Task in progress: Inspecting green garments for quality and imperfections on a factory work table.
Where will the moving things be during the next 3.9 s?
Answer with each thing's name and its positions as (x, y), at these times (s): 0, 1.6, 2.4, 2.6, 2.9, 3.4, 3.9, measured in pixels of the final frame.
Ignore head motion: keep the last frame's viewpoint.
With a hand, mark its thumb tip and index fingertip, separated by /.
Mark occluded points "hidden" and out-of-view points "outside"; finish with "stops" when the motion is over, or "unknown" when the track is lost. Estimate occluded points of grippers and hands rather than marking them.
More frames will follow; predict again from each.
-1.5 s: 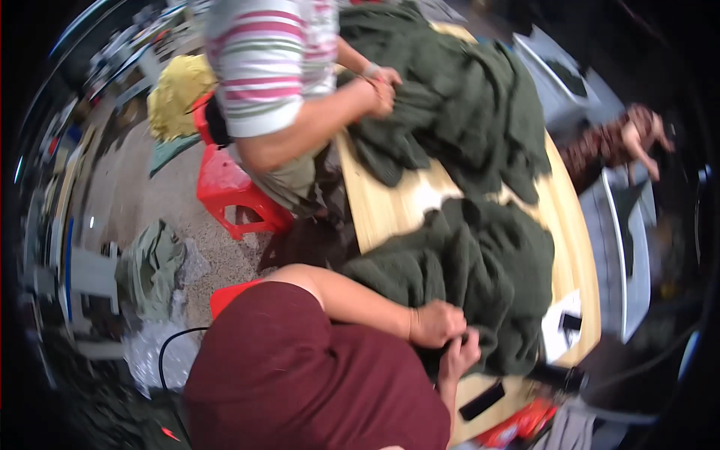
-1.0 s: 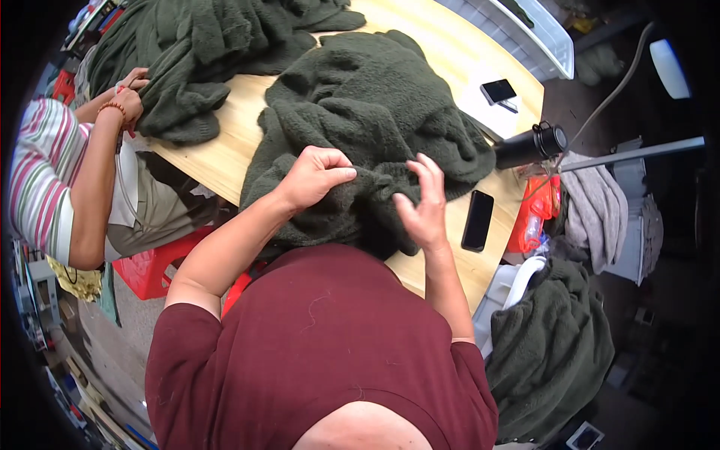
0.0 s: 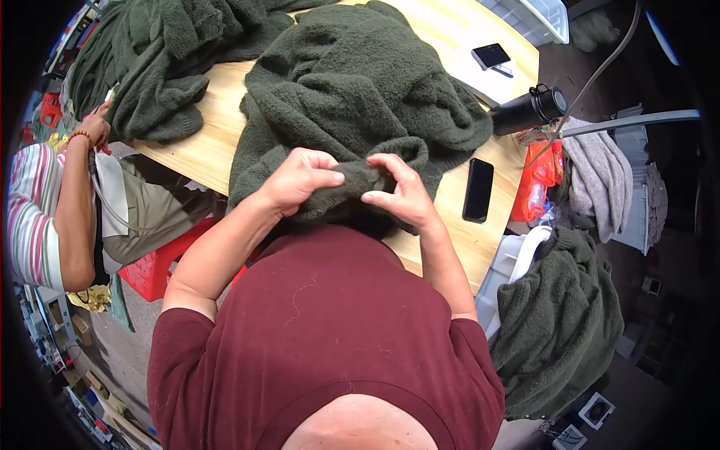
left hand: (343, 178)/(341, 181) (364, 173)/(358, 179) (387, 171)/(387, 175) (384, 174)/(380, 182) (375, 175)/(374, 184) (366, 180)/(366, 183) (350, 177)/(356, 168)
right hand: (366, 194)/(373, 172) (382, 207)/(378, 200) (409, 196)/(406, 187) (390, 196)/(385, 187) (391, 194)/(385, 185) (381, 187)/(376, 181) (371, 181)/(364, 173)

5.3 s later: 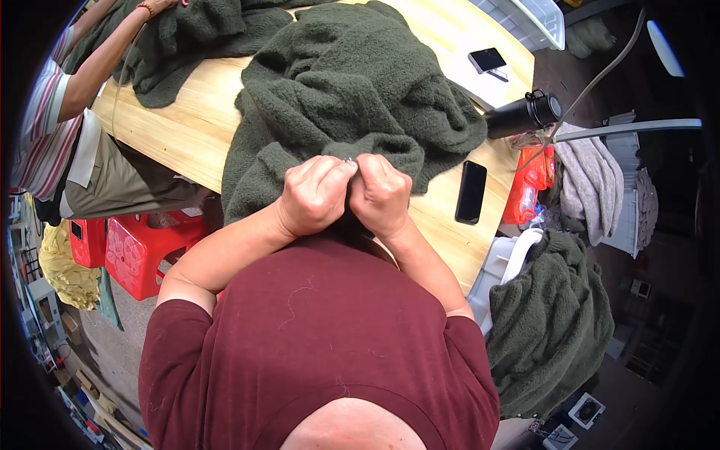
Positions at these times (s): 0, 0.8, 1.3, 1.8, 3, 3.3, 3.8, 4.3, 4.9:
left hand: (342, 168)/(351, 164) (340, 173)/(348, 172) (339, 179)/(350, 171) (312, 175)/(313, 166) (356, 185)/(356, 187) (349, 182)/(353, 178) (345, 185)/(348, 180) (339, 170)/(347, 168) (350, 188)/(355, 187)
right hand: (361, 169)/(362, 167) (368, 190)/(370, 175) (368, 193)/(366, 185) (413, 187)/(406, 178) (367, 202)/(363, 195) (369, 185)/(363, 176) (359, 192)/(355, 181) (365, 181)/(363, 176) (373, 192)/(375, 180)

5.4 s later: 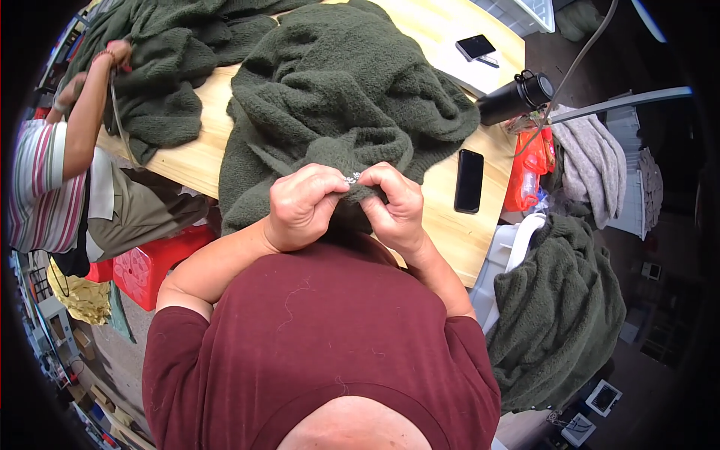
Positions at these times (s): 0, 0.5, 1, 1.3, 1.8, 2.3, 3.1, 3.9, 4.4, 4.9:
dark green fuzzy cardigan: (340, 106) (338, 107) (339, 107) (342, 108) (344, 110) (349, 108) (351, 113) (352, 111) (350, 117) (352, 117)
left hand: (338, 188)/(343, 184) (332, 183)/(340, 183) (341, 177)/(339, 186) (350, 188)/(345, 195) (341, 191)/(329, 198) (340, 181)/(340, 189) (340, 189)/(343, 194) (343, 189)/(344, 187) (314, 142)/(317, 147) (352, 179)/(353, 176)
right hand: (367, 196)/(363, 182) (357, 204)/(358, 194) (370, 196)/(371, 182) (356, 201)/(362, 192) (358, 204)/(353, 195) (363, 198)/(369, 178) (349, 198)/(349, 193) (345, 195)/(345, 191) (359, 231)/(363, 203) (376, 212)/(371, 206)

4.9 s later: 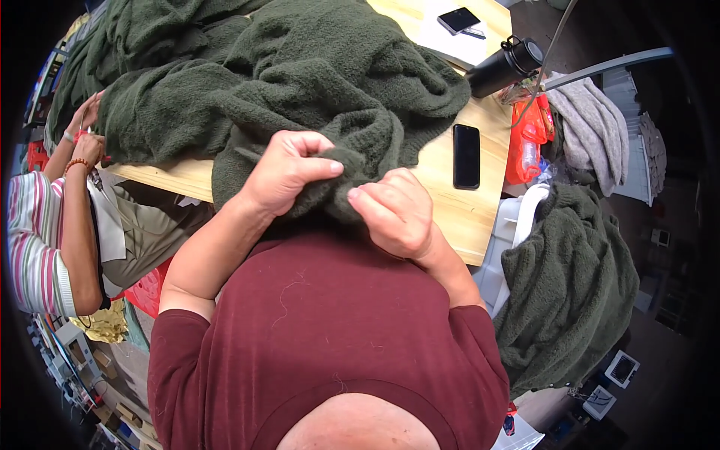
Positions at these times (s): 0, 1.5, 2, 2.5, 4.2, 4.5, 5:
dark green fuzzy cardigan: (331, 101) (356, 91) (331, 88) (331, 92) (382, 178) (355, 119) (354, 116)
left hand: (338, 165)/(339, 162) (315, 172)/(320, 166) (324, 162)/(332, 160) (325, 165)/(326, 162) (323, 46)/(320, 71) (360, 149)/(364, 143) (354, 174)/(362, 165)
right hand: (367, 196)/(360, 190) (337, 182)/(336, 177) (351, 173)/(351, 169) (350, 176)/(348, 167) (512, 286)/(530, 271) (430, 203)/(442, 172) (363, 188)/(363, 178)

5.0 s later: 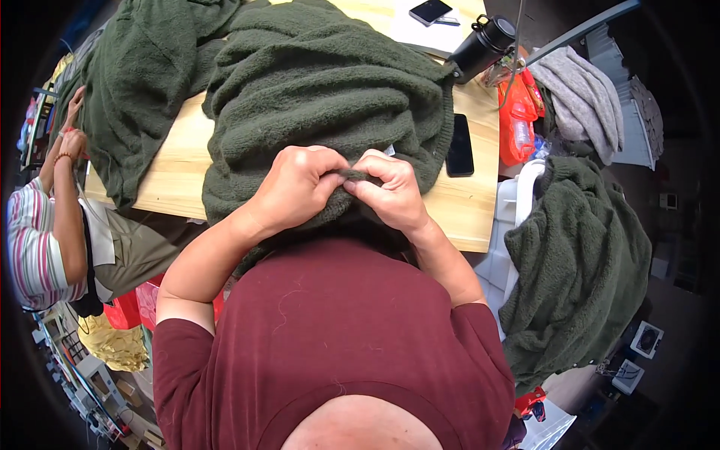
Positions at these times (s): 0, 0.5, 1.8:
left hand: (336, 174)/(343, 164) (312, 131)/(319, 134) (342, 165)/(340, 156)
right hand: (348, 187)/(346, 177) (384, 193)/(380, 156) (360, 167)/(351, 159)

